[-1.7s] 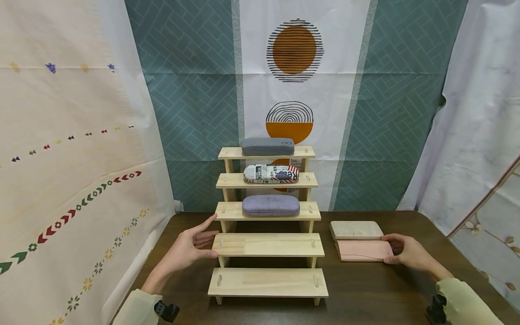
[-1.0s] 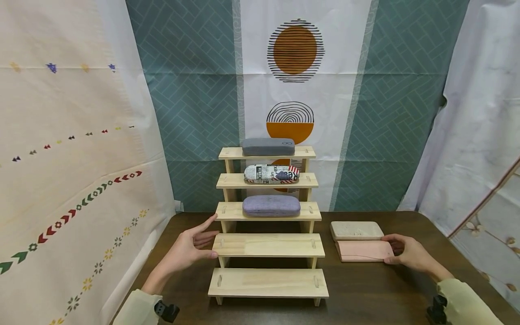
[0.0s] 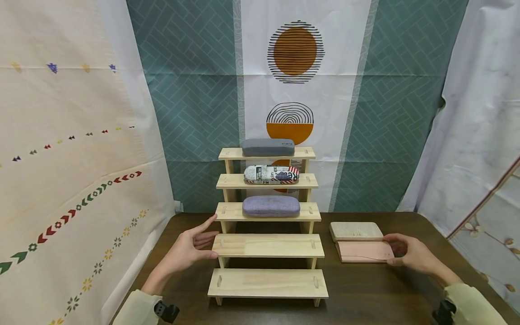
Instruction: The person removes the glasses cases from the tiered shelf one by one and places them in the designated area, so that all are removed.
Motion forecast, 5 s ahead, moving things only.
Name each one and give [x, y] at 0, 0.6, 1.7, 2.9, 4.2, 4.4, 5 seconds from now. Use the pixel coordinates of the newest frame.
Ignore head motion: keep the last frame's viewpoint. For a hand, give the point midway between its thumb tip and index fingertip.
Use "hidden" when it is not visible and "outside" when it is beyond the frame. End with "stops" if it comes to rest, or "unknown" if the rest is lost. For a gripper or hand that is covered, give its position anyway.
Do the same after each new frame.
right hand: [382, 252] [356, 239] [297, 209] [284, 206] stops

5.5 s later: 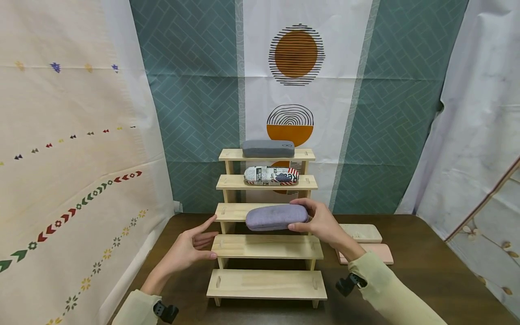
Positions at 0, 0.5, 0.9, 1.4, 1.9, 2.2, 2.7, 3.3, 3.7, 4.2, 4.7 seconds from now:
purple glasses case: [277, 217] [284, 222] [293, 228] [307, 234] [324, 237] [335, 238] [353, 244] [371, 252] [379, 260] [384, 270] [377, 272]
right hand: [287, 214] [294, 220] [304, 226] [319, 232] [336, 237] [348, 238] [365, 242] [384, 251] [392, 259] [397, 268] [388, 268]

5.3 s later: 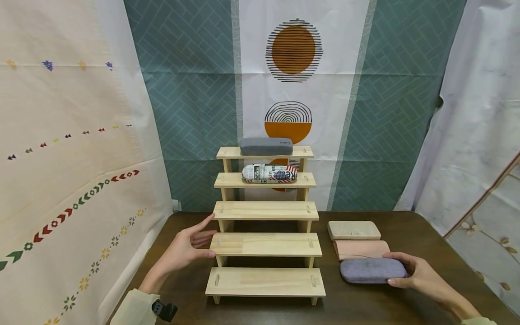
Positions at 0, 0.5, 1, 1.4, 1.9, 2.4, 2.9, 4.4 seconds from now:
right hand: [385, 267] [384, 269] [383, 270] [383, 270] [383, 270] [382, 270] [381, 269] [367, 254]

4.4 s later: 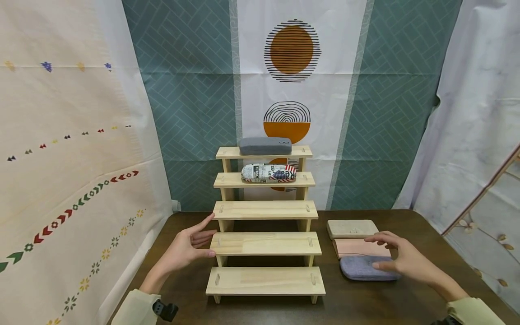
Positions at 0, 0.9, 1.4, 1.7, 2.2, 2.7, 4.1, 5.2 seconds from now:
right hand: [366, 252] [331, 225] [317, 208] [310, 198] [301, 186] [290, 178] [284, 173] [279, 176]

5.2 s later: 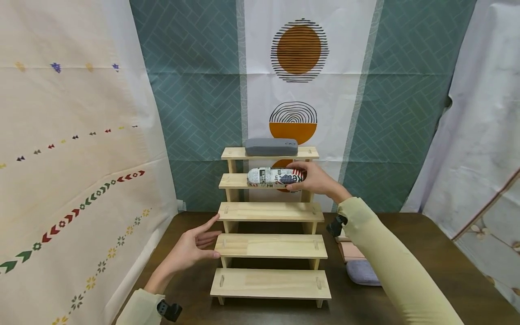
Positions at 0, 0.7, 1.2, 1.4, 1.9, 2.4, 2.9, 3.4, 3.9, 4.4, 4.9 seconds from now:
newspaper and flag print glasses case: [276, 177] [278, 178] [277, 181] [277, 183] [276, 187] [284, 194] [298, 206] [313, 219] [323, 231] [338, 243] [364, 257]
right hand: [285, 178] [286, 177] [287, 178] [286, 180] [287, 185] [296, 193] [311, 205] [328, 219] [338, 231] [353, 243] [380, 256]

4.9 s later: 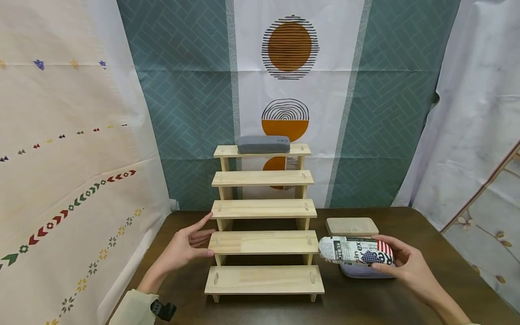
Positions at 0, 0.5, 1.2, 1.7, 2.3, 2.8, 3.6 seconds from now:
newspaper and flag print glasses case: [356, 251] [376, 265] [389, 280] [389, 287] stops
right hand: [371, 250] [392, 264] [404, 279] [404, 284] [402, 287] stops

